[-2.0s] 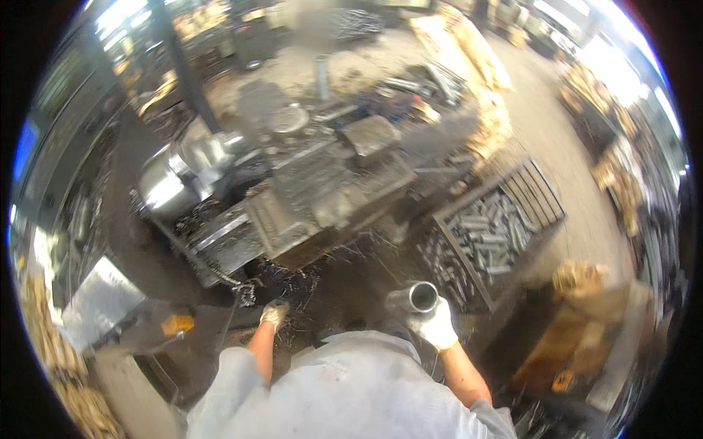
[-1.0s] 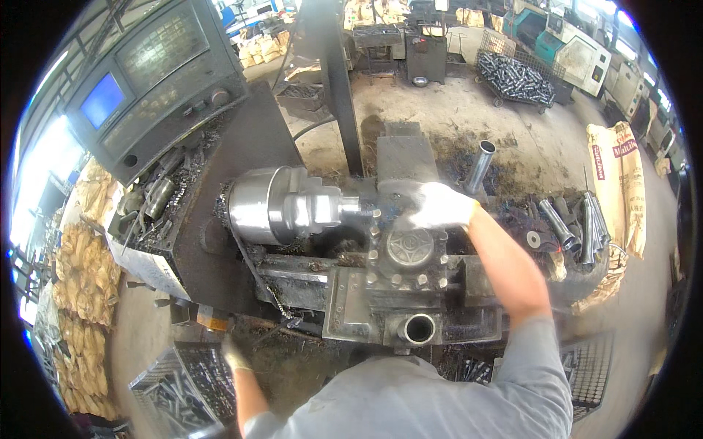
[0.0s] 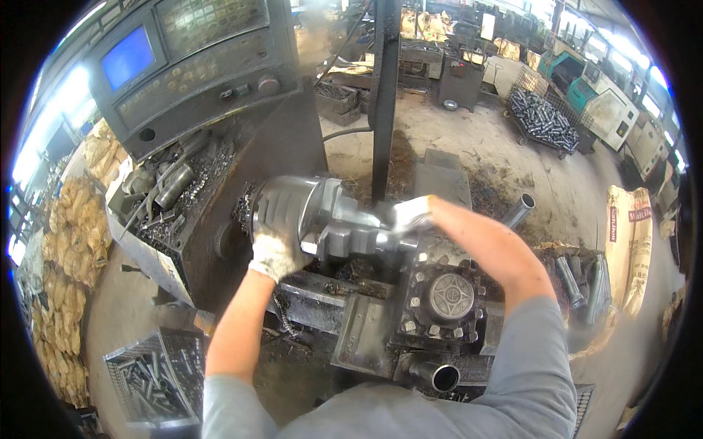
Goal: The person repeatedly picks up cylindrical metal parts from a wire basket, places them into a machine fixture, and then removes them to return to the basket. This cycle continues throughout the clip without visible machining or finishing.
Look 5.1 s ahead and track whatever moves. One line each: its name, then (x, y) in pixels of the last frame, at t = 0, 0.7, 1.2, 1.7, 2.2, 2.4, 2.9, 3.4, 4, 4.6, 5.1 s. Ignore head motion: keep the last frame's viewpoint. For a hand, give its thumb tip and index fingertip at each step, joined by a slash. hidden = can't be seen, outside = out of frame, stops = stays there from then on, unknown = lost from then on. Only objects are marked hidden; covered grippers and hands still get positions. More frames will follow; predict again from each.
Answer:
flared steel tube: (433, 374) (433, 374) (433, 374) (433, 374) (340, 375) (310, 349) (365, 249) (392, 235) (389, 236) (389, 236) hidden
flared steel tube: (381, 239) (475, 185) (346, 360) hidden hidden hidden hidden hidden hidden hidden hidden
steel half sleeve: hidden (473, 171) (356, 337) (340, 355) (336, 356) (310, 342) (353, 250) hidden hidden hidden hidden
steel half sleeve: hidden (484, 161) (368, 340) (374, 351) (374, 349) (379, 335) (366, 229) hidden hidden hidden hidden
left hand: (311, 234)/(299, 193) (310, 212)/(300, 174) (366, 332)/(369, 327) (334, 328)/(354, 336) (335, 342)/(352, 347) (311, 315)/(328, 325) (293, 310)/(309, 283) (225, 342)/(231, 341) (208, 331)/(215, 331) (246, 127)/(228, 87) (278, 406)/(274, 402)
right hand: (389, 245)/(395, 237) (466, 223)/(495, 183) (363, 378)/(369, 375) outside/(496, 436) (358, 377)/(368, 347) (368, 349)/(384, 335) (383, 276)/(386, 223) (402, 256)/(404, 233) (418, 230)/(412, 197) (388, 381)/(387, 367) (327, 400)/(322, 391)

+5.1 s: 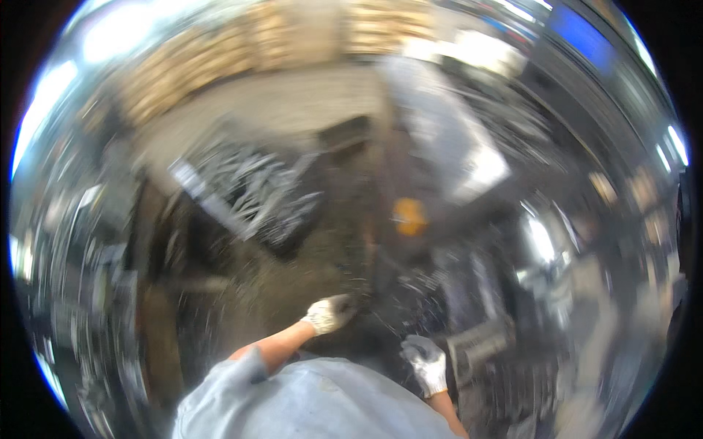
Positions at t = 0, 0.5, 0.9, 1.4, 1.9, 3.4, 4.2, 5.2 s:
flared steel tube: hidden hidden hidden hidden hidden (120, 307) (106, 319) (106, 319)
flared steel tube: hidden hidden hidden hidden hidden (123, 322) (98, 352) (98, 352)
left hand: (354, 311)/(351, 304) outside outside (219, 262)/(214, 259) (226, 204)/(209, 199) (129, 309)/(127, 314) (104, 376)/(82, 379) (87, 384)/(73, 381)
right hand: (407, 350)/(408, 340) (252, 307)/(251, 298) (233, 306)/(236, 299) (278, 204)/(281, 203) (314, 239)/(316, 239) (135, 318)/(137, 314) (79, 291)/(76, 289) (96, 343)/(98, 337)

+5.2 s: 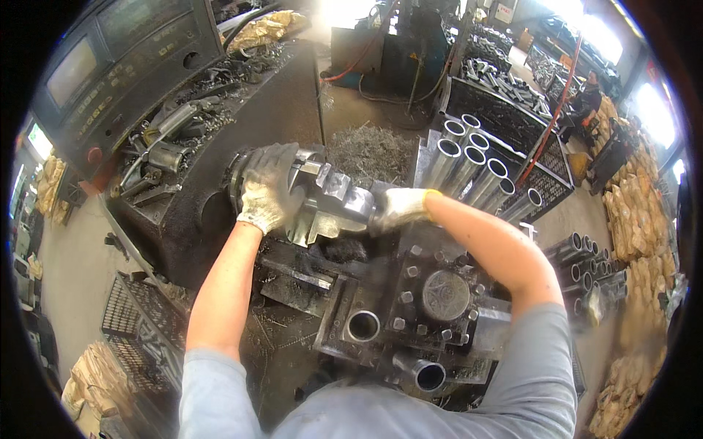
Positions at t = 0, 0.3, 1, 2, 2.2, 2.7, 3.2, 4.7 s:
flared steel tube: (373, 211) (383, 215) (313, 325) (434, 398) (427, 372) (419, 373) stops
flared steel tube: (418, 370) (418, 370) hidden (397, 365) (355, 364) (283, 344) (310, 338) (386, 216)
steel half sleeve: hidden hidden (332, 298) (325, 342) (325, 342) (276, 339) (302, 331) hidden
steel half sleeve: hidden hidden (342, 284) (338, 340) (338, 340) (326, 331) (296, 337) hidden
left hand: (294, 186)/(293, 147) (292, 183)/(294, 148) (275, 359)/(320, 279) (399, 379)/(394, 345) (371, 373)/(357, 341) (256, 303)/(292, 314) (273, 300)/(308, 293) (189, 308)/(197, 310)
right hand: (380, 229)/(389, 225) (388, 231)/(391, 233) (364, 341)/(376, 299) (416, 403)/(428, 372) (406, 369)/(422, 348) (337, 337)/(346, 329) (295, 353)/(327, 328) (400, 223)/(397, 187)

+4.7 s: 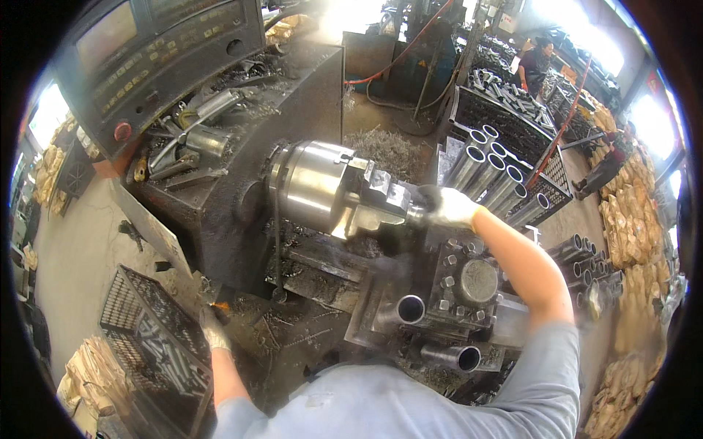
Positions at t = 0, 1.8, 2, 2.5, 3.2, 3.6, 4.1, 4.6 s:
flared steel tube: (451, 357) outside outside hidden hidden hidden hidden hidden
left hand: (203, 303)/(211, 306) outside outside outside unknown
right hand: (427, 219)/(423, 187) outside outside outside unknown

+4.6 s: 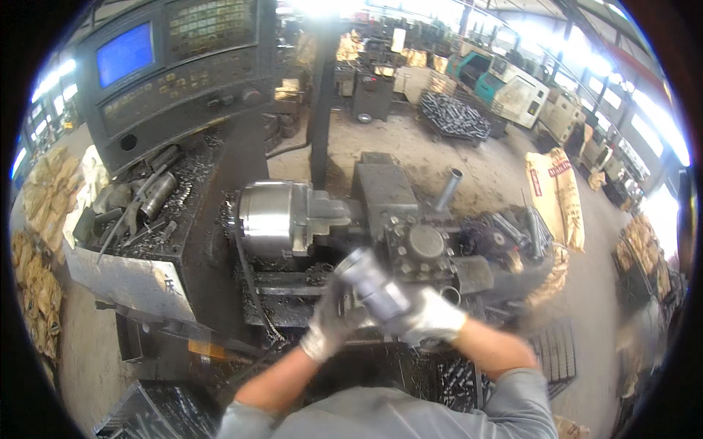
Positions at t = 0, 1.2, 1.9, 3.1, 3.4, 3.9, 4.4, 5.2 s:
flared steel tube: (448, 297) (396, 339) (340, 301) (352, 213) (358, 219) (358, 219) (358, 219) hidden
steel half sleeve: (371, 296) (353, 357) (330, 295) hidden hidden hidden hidden hidden
steel half sleeve: (381, 286) (364, 322) (340, 290) hidden hidden hidden hidden hidden
left hand: (371, 306)/(349, 263) (342, 325)/(360, 329) (315, 281)/(337, 271) (197, 366)/(205, 363) (198, 365)/(190, 365) (226, 139)/(204, 105) (316, 353)/(310, 352) outside
right hand: (383, 327)/(382, 305) (395, 339)/(392, 316) (330, 315)/(332, 305) (355, 232)/(345, 215) (395, 233)/(384, 213) (389, 336)/(381, 325) (364, 371)/(352, 363) (269, 414)/(265, 411)

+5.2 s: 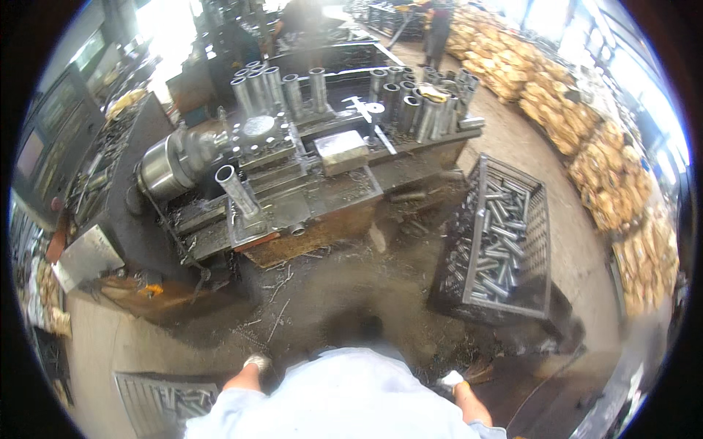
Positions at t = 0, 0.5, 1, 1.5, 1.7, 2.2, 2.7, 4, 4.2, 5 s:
flared steel tube: (221, 140) (221, 140) (221, 140) (221, 140) (221, 140) (221, 140) (215, 140) (234, 238) (245, 241) (290, 196)
steel half sleeve: hidden hidden hidden hidden hidden hidden hidden (246, 249) (238, 261) (239, 239)
left hand: (268, 361)/(267, 360) (259, 305)/(254, 305) (157, 316)/(151, 322) (156, 326)/(163, 326) (185, 292)/(192, 289) (215, 227)/(215, 224) (222, 273)/(223, 273) (233, 229)/(236, 232) (212, 246)/(229, 240) (247, 196)/(229, 184)
right hand: (433, 382)/(434, 378) (373, 261)/(370, 245) (228, 235)/(227, 228) (225, 122)/(223, 111) (235, 147)/(231, 131) (233, 71)/(231, 62) (234, 155)/(240, 151) (263, 271)/(274, 263) (262, 269)/(263, 257) (292, 220)/(299, 205)

